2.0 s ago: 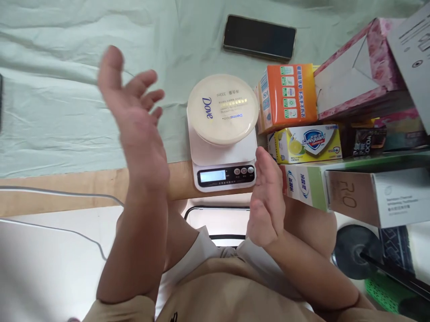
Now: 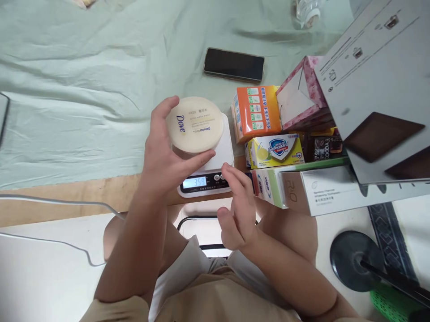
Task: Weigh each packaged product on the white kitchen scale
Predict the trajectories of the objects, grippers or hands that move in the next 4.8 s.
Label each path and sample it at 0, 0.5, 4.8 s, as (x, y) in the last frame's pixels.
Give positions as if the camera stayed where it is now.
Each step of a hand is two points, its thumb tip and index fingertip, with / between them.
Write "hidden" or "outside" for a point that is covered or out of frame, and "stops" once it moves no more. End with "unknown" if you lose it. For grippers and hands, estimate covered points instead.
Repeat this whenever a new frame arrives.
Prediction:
round cream Dove jar: (195, 126) (193, 126) outside
white Super Meal box: (380, 94) (380, 94) (135, 103)
left hand: (220, 159)/(179, 101) (220, 156)/(175, 106) (70, 136)/(47, 89)
right hand: (219, 210)/(224, 168) (219, 209)/(221, 170) (135, 274)/(155, 172)

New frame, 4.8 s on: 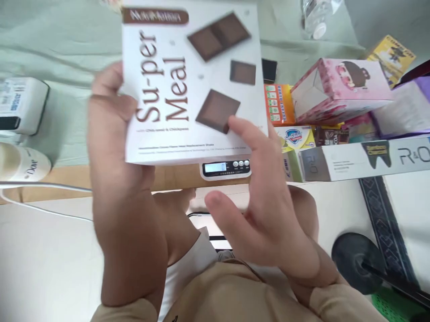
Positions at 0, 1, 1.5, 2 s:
white Super Meal box: (193, 82) (225, 113) stops
left hand: (142, 105)/(134, 67) (172, 120)/(171, 105) (170, 119)/(163, 102) (183, 119)/(174, 105)
right hand: (204, 198)/(219, 126) (219, 203)/(222, 170) (210, 215)/(201, 208) (209, 212)/(200, 206)

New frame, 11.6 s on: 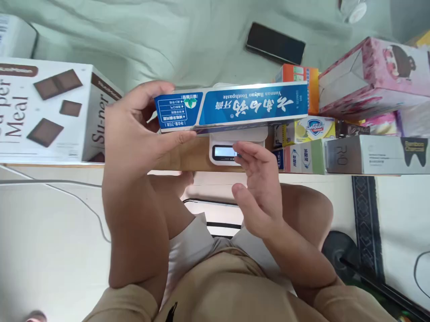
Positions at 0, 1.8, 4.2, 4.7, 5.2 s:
blue Yunnan Baiyao toothpaste box: (233, 107) (230, 117) (156, 141) (158, 141) (170, 146)
left hand: (201, 141)/(177, 94) (175, 137)/(156, 83) unknown
right hand: (231, 188)/(241, 149) (251, 172)/(257, 151) (204, 184)/(207, 164) (207, 182)/(209, 163) (216, 164)/(223, 137)

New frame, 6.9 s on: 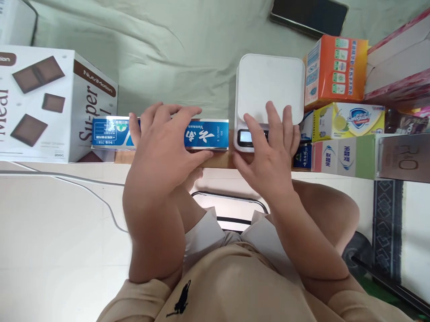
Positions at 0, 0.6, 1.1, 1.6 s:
blue Yunnan Baiyao toothpaste box: (160, 133) (159, 137) (146, 138) (140, 148)
left hand: (207, 147)/(201, 113) (209, 152)/(207, 124) (207, 231)/(181, 235) (201, 224)/(176, 231)
right hand: (238, 151)/(243, 119) (230, 164)/(244, 131) (180, 157)/(165, 124) (172, 158)/(159, 134)

